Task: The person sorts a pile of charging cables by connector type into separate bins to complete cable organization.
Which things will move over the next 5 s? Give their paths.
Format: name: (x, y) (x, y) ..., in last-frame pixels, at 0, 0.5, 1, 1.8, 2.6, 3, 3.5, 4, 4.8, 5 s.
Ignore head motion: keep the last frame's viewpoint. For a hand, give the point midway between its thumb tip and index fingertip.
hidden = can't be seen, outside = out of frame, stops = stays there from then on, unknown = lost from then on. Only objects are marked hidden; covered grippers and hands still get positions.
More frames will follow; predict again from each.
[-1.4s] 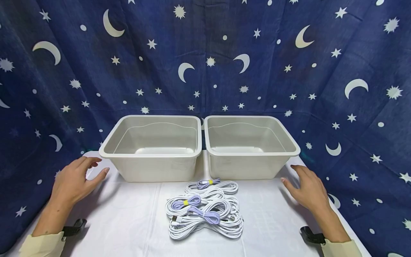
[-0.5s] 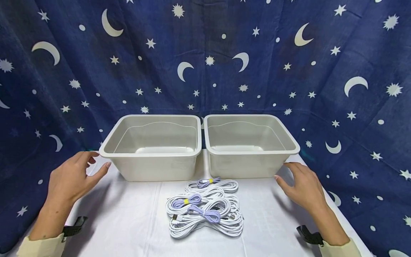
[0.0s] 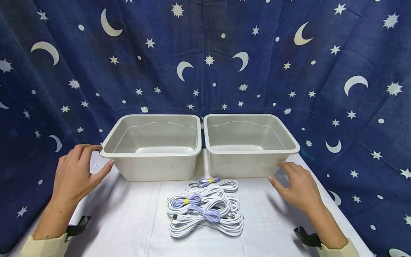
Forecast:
coiled purple cable: (205, 213) (205, 213) (205, 213) (205, 213) (205, 213) (205, 213) (196, 206) (195, 208) (200, 198) (200, 192)
left hand: (104, 158) (115, 156) (125, 157) (137, 158) (142, 158) stops
right hand: (277, 174) (268, 176) (251, 184) (228, 200) (202, 205) (195, 207) (195, 213) (194, 214) (193, 196) (195, 191)

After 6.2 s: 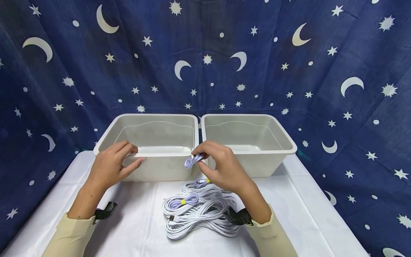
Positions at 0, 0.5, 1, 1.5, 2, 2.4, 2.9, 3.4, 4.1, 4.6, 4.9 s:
coiled purple cable: (195, 160) (191, 149) (189, 145) hidden hidden hidden hidden hidden hidden hidden hidden
right hand: (197, 160) (194, 147) (192, 144) (192, 147) (189, 156) (187, 167) (184, 181) (190, 199) (191, 204) (190, 201) (188, 198)

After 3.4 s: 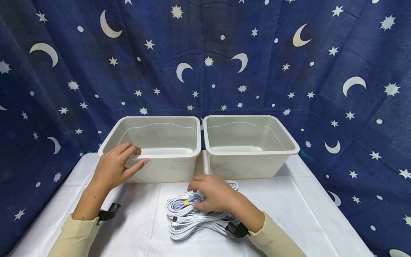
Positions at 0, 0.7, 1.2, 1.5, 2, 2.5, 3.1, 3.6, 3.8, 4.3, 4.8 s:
purple cable with yellow tie: (186, 203) (186, 203) (185, 202) (184, 200) (184, 199) (185, 197) (187, 186) (186, 174) (186, 169) (189, 154) (189, 146)
right hand: (192, 200) (194, 204) (192, 202) (190, 199) (187, 196) (188, 193) (191, 183) (191, 172) (192, 167) (197, 152) (195, 143)

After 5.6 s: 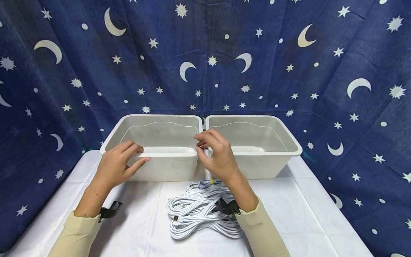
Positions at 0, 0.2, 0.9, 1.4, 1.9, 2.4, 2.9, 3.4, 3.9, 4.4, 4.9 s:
right hand: (197, 143) (198, 145) (203, 156) (206, 167) (209, 177) (211, 179) (209, 182) (210, 185) (211, 184) (209, 182) (206, 181)

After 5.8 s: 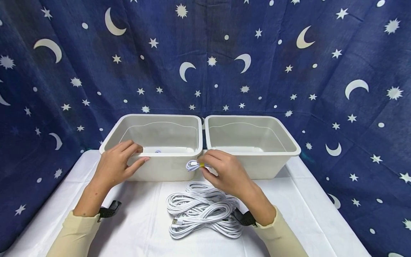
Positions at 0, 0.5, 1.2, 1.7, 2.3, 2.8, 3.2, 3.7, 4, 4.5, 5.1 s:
purple cable with yellow tie: (198, 165) (197, 153) (193, 147) (190, 147) hidden hidden hidden hidden hidden hidden hidden
left hand: (145, 157) (145, 156) (144, 156) (144, 156) (144, 157) (144, 157) (144, 157) (144, 157) (146, 157) (155, 156) (178, 154)
right hand: (201, 166) (199, 154) (195, 147) (191, 145) (190, 147) (192, 149) (195, 153) (197, 160) (196, 168) (196, 179) (198, 194)

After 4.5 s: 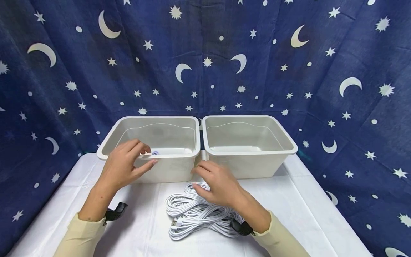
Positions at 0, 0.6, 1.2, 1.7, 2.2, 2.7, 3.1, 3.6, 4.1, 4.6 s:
left hand: (152, 158) (175, 155) (191, 156) (206, 158) (222, 158) (228, 156) stops
right hand: (193, 180) (196, 194) (199, 210) (201, 219) (203, 224) (203, 223) (203, 222) (202, 222) (203, 222) (207, 221)

